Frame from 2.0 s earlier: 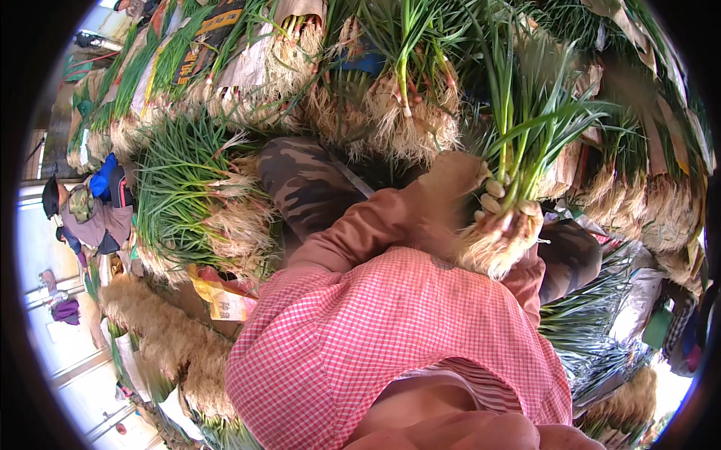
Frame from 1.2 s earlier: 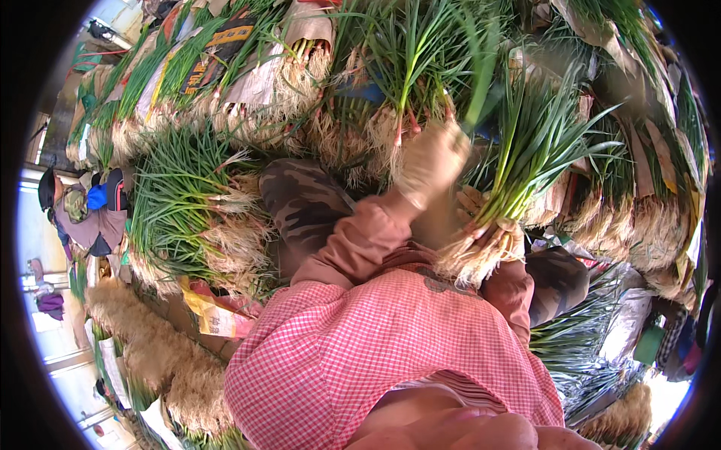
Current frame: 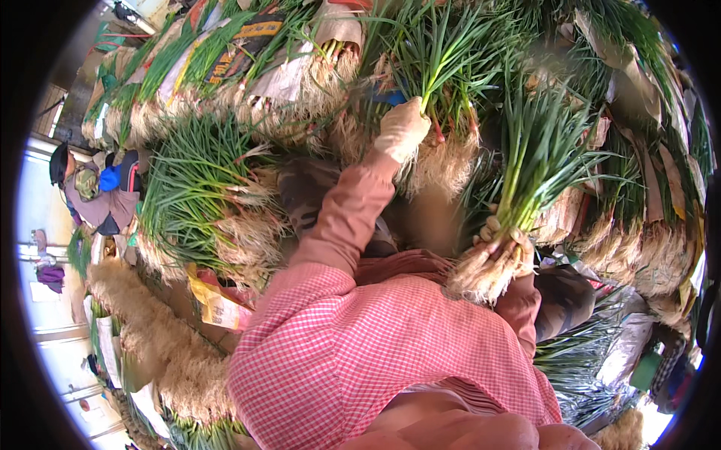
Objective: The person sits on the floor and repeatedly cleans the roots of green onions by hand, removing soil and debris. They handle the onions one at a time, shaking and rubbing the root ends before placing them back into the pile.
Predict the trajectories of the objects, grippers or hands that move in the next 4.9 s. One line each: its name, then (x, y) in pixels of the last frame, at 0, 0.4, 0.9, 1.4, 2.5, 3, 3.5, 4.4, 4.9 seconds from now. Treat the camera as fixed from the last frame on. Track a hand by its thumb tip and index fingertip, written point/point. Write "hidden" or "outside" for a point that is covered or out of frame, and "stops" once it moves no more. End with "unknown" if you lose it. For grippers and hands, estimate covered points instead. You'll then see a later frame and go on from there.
bunch of green onions: (513, 211) (509, 218) (521, 227) (515, 235) (612, 382) (574, 381) (536, 361) hidden hidden
bunch of green onions: hidden hidden hidden hidden hidden hidden hidden (469, 103) (483, 185)
single green onion: (425, 101) (496, 210) hidden hidden hidden hidden hidden hidden hidden
left hand: (428, 120)/(419, 112) (485, 195)/(480, 190) (505, 172)/(513, 181) (502, 194)/(499, 200) (400, 179)/(400, 176) (536, 357)/(568, 331) (529, 249)/(524, 259) (471, 121)/(468, 111) (477, 179)/(490, 185)
right hand: (517, 232)/(491, 206) (515, 234)/(496, 212) (540, 251)/(518, 226) (537, 247)/(515, 225) (595, 389)/(604, 373) (567, 398)/(579, 380) (537, 341)/(534, 328) (597, 295)/(601, 291) (477, 210)/(470, 212)

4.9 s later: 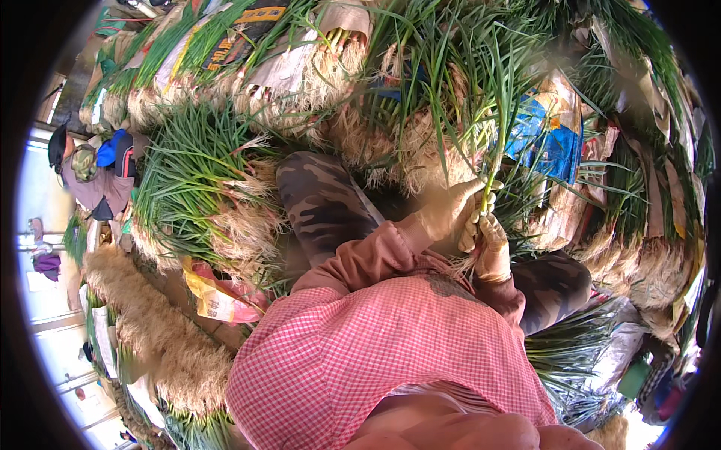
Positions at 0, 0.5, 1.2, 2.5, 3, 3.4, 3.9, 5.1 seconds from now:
bunch of green onions: (489, 191) (549, 231) (513, 209) (528, 205) (557, 203) (512, 191) (515, 204) (579, 207)
left hand: (483, 184)/(495, 191) (475, 232)/(462, 232) (441, 122)/(442, 119) (462, 127)/(447, 119) (463, 130)/(443, 103) (481, 161)/(481, 144) (471, 188)/(472, 186) (463, 204)/(447, 203)
right hand: (481, 217)/(474, 220) (534, 248)/(523, 267) (505, 226)/(495, 231) (529, 217)/(519, 215) (546, 213)/(544, 212) (498, 204)/(497, 195) (505, 213)/(498, 214) (564, 220)/(563, 208)

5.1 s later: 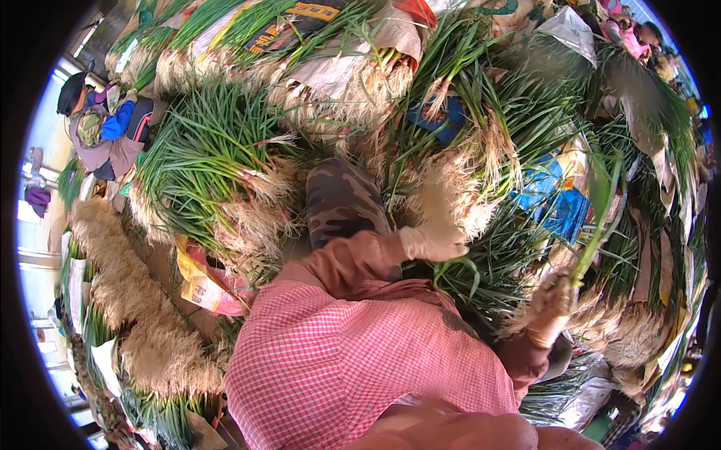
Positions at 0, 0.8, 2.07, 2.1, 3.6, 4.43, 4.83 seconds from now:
bunch of green onions: (580, 268) (602, 272) (581, 282) (578, 283) (525, 272) (519, 275) (521, 282)
single green onion: (444, 73) (434, 71) (541, 161) (545, 171) hidden hidden hidden
left hand: (476, 247)/(459, 242) (426, 87)/(410, 76) (517, 154)/(518, 149) (517, 165)/(520, 161) (488, 243)/(474, 223) (497, 261)/(495, 275) (505, 243)/(510, 249)
right hand: (565, 278)/(565, 266) (594, 282)/(586, 277) (573, 286)/(561, 296) (568, 286)/(556, 297) (521, 281)/(513, 268) (503, 275)/(502, 277) (513, 284)/(505, 280)

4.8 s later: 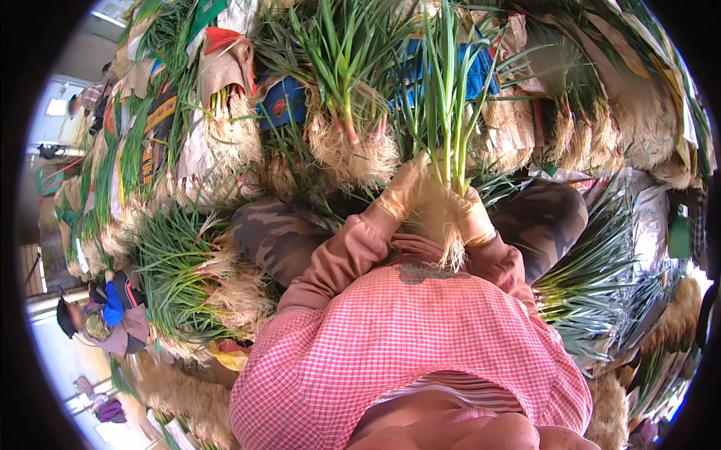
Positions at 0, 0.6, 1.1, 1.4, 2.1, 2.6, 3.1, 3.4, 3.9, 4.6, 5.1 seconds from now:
bunch of green onions: (454, 174) (471, 174) (455, 159) (443, 174) (447, 177) (503, 142) (472, 161) (440, 167) (525, 144) (434, 176) (466, 161)
single green onion: (345, 107) (345, 107) (374, 115) (425, 168) hidden hidden hidden hidden hidden hidden hidden
single green onion: hidden hidden hidden (297, 112) (297, 112) (297, 112) (275, 129) (387, 171) hidden hidden hidden
single green onion: hidden hidden hidden hidden hidden hidden hidden hidden (267, 106) (397, 163) hidden
left hand: (424, 149)/(434, 151) (442, 185)/(435, 202) (388, 122)/(379, 128) (412, 145)/(423, 161) (423, 153)/(446, 160) (387, 156)/(369, 154) (314, 115)/(330, 126) (404, 163)/(401, 172) (287, 116)/(280, 119) (399, 165)/(408, 164) (417, 189)/(405, 194)
right hand: (447, 184)/(438, 185) (467, 185)/(463, 200) (437, 176)/(434, 173) (434, 189)/(431, 187) (456, 192)/(434, 188) (505, 161)/(499, 182) (459, 181)/(454, 185) (430, 192)/(430, 192) (508, 177)/(494, 165) (421, 196)/(417, 197) (473, 182)/(456, 178)

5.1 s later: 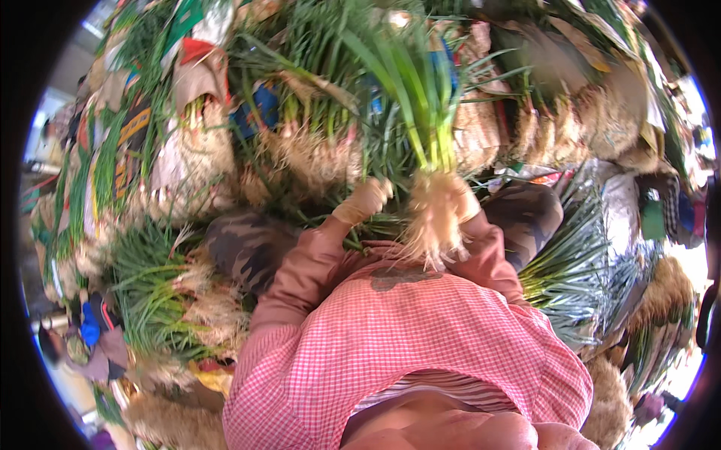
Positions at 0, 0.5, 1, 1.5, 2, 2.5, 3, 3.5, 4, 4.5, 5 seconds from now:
bunch of green onions: (435, 157) (428, 176) (440, 139) (419, 163) (424, 171) (408, 183) (421, 175) (403, 183) (426, 158) (418, 166) (424, 170)
single green onion: hidden hidden (284, 74) (289, 109) (329, 152) (392, 180) hidden hidden hidden hidden hidden
single green onion: hidden hidden hidden hidden hidden hidden (257, 120) (375, 175) hidden hidden hidden
left hand: (388, 191)/(376, 197) (409, 180)/(396, 177) (309, 70)/(285, 75) (295, 118)/(289, 116) (326, 136)/(346, 144) (377, 159)/(381, 171) (270, 126)/(273, 132) (374, 180)/(380, 187) (371, 228)/(365, 230) (288, 104)/(292, 105) (286, 98)/(284, 104)
right hand: (443, 177)/(426, 175) (420, 199)/(410, 195) (444, 166)/(433, 164) (422, 178)/(401, 177) (415, 192)/(406, 187) (403, 208)/(391, 198) (422, 195)/(401, 186) (390, 202)/(384, 202) (406, 184)/(406, 174) (411, 181)/(401, 174) (423, 190)/(410, 181)

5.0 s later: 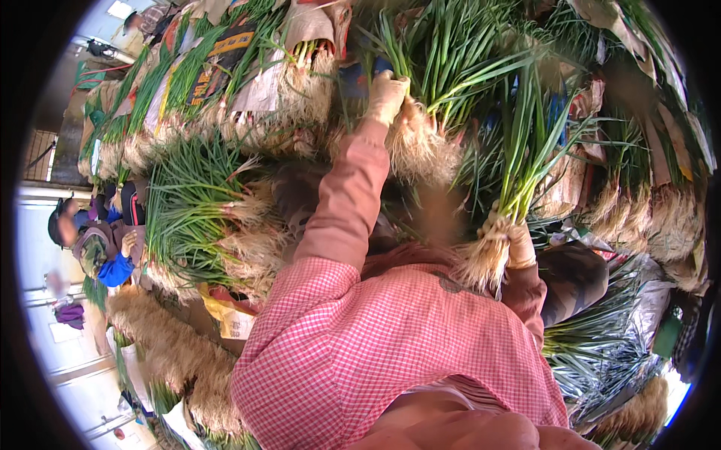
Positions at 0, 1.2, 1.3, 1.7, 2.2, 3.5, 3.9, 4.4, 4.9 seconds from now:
bunch of green onions: (515, 202) (504, 198) (506, 199) (516, 208) (527, 194) (517, 190) (519, 173) (524, 195) (530, 202)
single green onion: hidden (407, 101) (415, 114) (500, 201) hidden hidden hidden hidden hidden
single green onion: hidden hidden hidden (375, 86) (375, 86) (373, 69) (360, 63) (482, 183) hidden
left hand: (408, 77)/(402, 81) (410, 107)/(405, 108) (424, 119)/(424, 120) (480, 185)/(483, 201) (428, 106)/(428, 100) (386, 76)/(371, 77) (401, 78)/(398, 79) (503, 168)/(505, 178) (462, 214)/(452, 213)
right hand: (508, 222)/(497, 206) (496, 215)/(485, 207) (496, 217)/(488, 206) (510, 230)/(504, 214) (529, 216)/(509, 191) (514, 212)/(500, 193) (509, 196)/(497, 177) (519, 226)/(505, 211) (524, 223)/(514, 204)

